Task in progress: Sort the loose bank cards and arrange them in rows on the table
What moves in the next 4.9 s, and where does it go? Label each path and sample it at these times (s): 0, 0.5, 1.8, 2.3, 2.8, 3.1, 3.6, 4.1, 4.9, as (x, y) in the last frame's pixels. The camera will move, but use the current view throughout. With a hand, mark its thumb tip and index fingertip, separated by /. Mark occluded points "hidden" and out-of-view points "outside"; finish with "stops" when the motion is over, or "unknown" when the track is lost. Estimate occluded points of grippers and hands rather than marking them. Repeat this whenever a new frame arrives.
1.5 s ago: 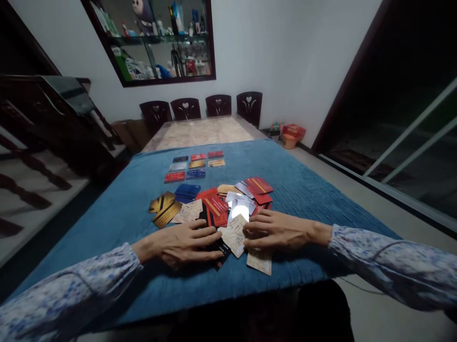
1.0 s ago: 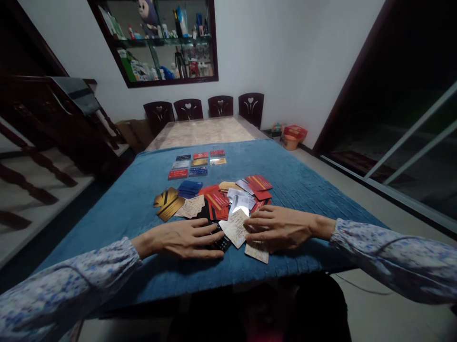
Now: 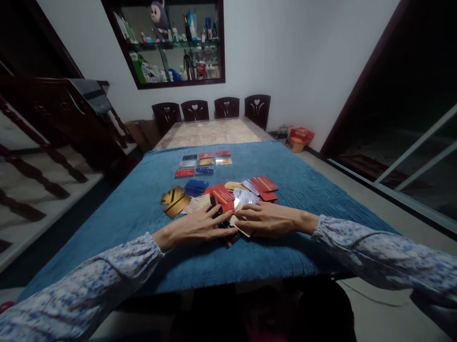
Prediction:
red bank card: (224, 198) (223, 190) hidden (233, 178) (225, 181) (222, 183) (221, 183) (222, 184) (221, 179)
beige bank card: (240, 223) (239, 204) (254, 180) (252, 179) hidden hidden hidden hidden (268, 181)
pile of assorted bank cards: (234, 211) (237, 206) (242, 206) (239, 205) (235, 208) stops
left hand: (216, 229)/(235, 229) (224, 212)/(237, 209) (234, 190)/(252, 187) (222, 180)/(228, 176) (215, 187)/(216, 187) (215, 190)/(214, 191) (216, 190)/(214, 192) (216, 191)/(216, 190) (212, 180)/(216, 182)
right hand: (251, 230)/(234, 225) (244, 207)/(235, 203) (260, 181)/(255, 179) (256, 182)/(253, 181) (232, 176)/(228, 173) (226, 181)/(223, 178) (224, 186)/(227, 185) (227, 187)/(227, 185) (229, 178)/(226, 180)

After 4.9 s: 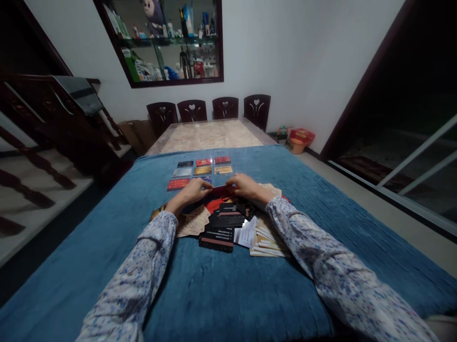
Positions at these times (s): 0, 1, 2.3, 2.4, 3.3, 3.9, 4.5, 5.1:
red bank card: (221, 190) (217, 186) (218, 184) (218, 184) (194, 183) (179, 183) stops
left hand: (211, 192)/(215, 193) (204, 187)/(213, 184) (210, 192)/(214, 178) (209, 191)/(213, 178) (186, 191)/(191, 181) (173, 191)/(178, 180) (172, 191)/(178, 182) (171, 192)/(177, 186)
right hand: (229, 189)/(226, 191) (228, 188)/(220, 179) (227, 190)/(224, 178) (227, 190)/(224, 178) (205, 189)/(205, 182) (188, 188)/(190, 182) (188, 189)/(190, 184) (188, 190)/(189, 186)

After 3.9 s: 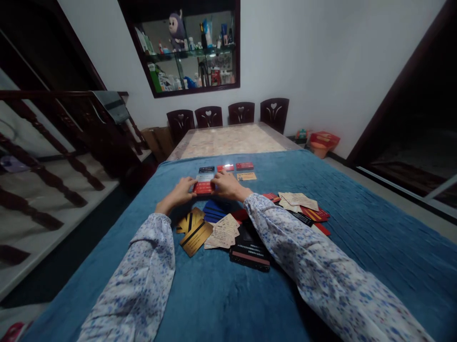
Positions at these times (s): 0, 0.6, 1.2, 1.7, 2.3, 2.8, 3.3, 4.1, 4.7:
left hand: (196, 196)/(200, 184) (195, 196)/(200, 186) (194, 197)/(199, 190) (194, 197)/(199, 189) (195, 197)/(198, 187) (198, 190)/(200, 184) (212, 189)/(218, 186) (255, 195)/(264, 193) (279, 198)/(281, 199)
right hand: (212, 194)/(213, 188) (211, 194)/(212, 189) (210, 195)/(211, 191) (209, 194)/(211, 190) (210, 193)/(210, 188) (222, 182)/(220, 183) (237, 184)/(237, 187) (282, 192)/(279, 192) (302, 196)/(295, 192)

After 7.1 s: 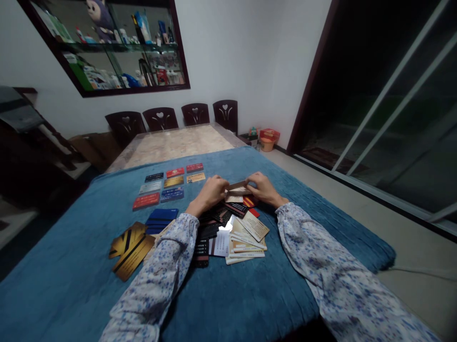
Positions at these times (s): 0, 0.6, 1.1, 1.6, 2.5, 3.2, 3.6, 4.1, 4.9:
beige bank card: (238, 185) (237, 184) (235, 185) (236, 185) (213, 183) (194, 187) stops
left hand: (221, 192)/(229, 190) (221, 189)/(228, 190) (221, 188)/(228, 181) (223, 188)/(226, 185) (206, 190)/(207, 183) (189, 197)/(191, 188) (189, 197)/(190, 192) (189, 198)/(191, 194) (189, 197)/(190, 197)
right hand: (246, 185)/(243, 186) (245, 184)/(241, 184) (244, 185)/(237, 178) (244, 188)/(237, 178) (225, 188)/(221, 176) (207, 193)/(205, 187) stops

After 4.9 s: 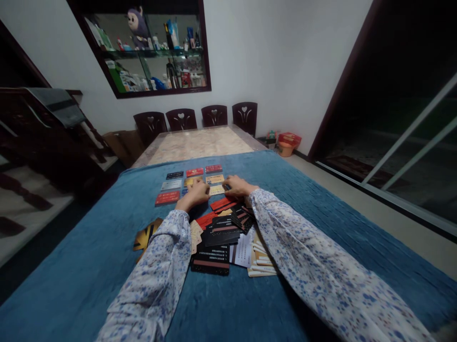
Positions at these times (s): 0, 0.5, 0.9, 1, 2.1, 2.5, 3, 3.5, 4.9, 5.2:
beige bank card: (256, 201) (256, 201) (256, 201) (256, 201) (256, 201) (262, 196) stops
left hand: (207, 197)/(208, 197) (207, 197)/(208, 197) (208, 196)/(209, 196) (210, 195)/(210, 195) (246, 197)/(248, 195) (249, 200)/(252, 204) (250, 201)/(252, 204) (253, 201)/(252, 204) (256, 201)/(256, 204) (253, 198)/(252, 203)
right hand: (226, 193)/(224, 191) (226, 193)/(224, 190) (236, 187)/(230, 182) (238, 186)/(232, 181) (266, 197)/(263, 194) (266, 200)/(264, 198) (267, 200)/(264, 202) (265, 200)/(264, 203) (266, 199)/(263, 199) (267, 196)/(265, 199)

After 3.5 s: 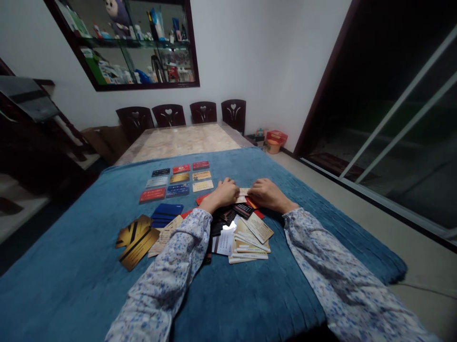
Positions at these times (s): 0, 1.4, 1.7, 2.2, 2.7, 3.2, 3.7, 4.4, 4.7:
beige bank card: (243, 192) (246, 193) (246, 192) (247, 187) (245, 187) (244, 185) (243, 184) (239, 184) (230, 181)
left hand: (237, 196)/(236, 199) (240, 196)/(240, 199) (237, 193)/(236, 198) (231, 192)/(238, 194) (231, 193)/(240, 188) (228, 189)/(235, 184) (227, 188)/(236, 184) (225, 190)/(230, 180) (218, 188)/(222, 179)
right hand: (248, 195)/(248, 198) (249, 194)/(247, 194) (250, 191)/(249, 193) (254, 189)/(249, 187) (254, 187)/(247, 183) (250, 190)/(247, 180) (250, 188)/(246, 179) (245, 189)/(242, 177) (237, 187)/(234, 176)

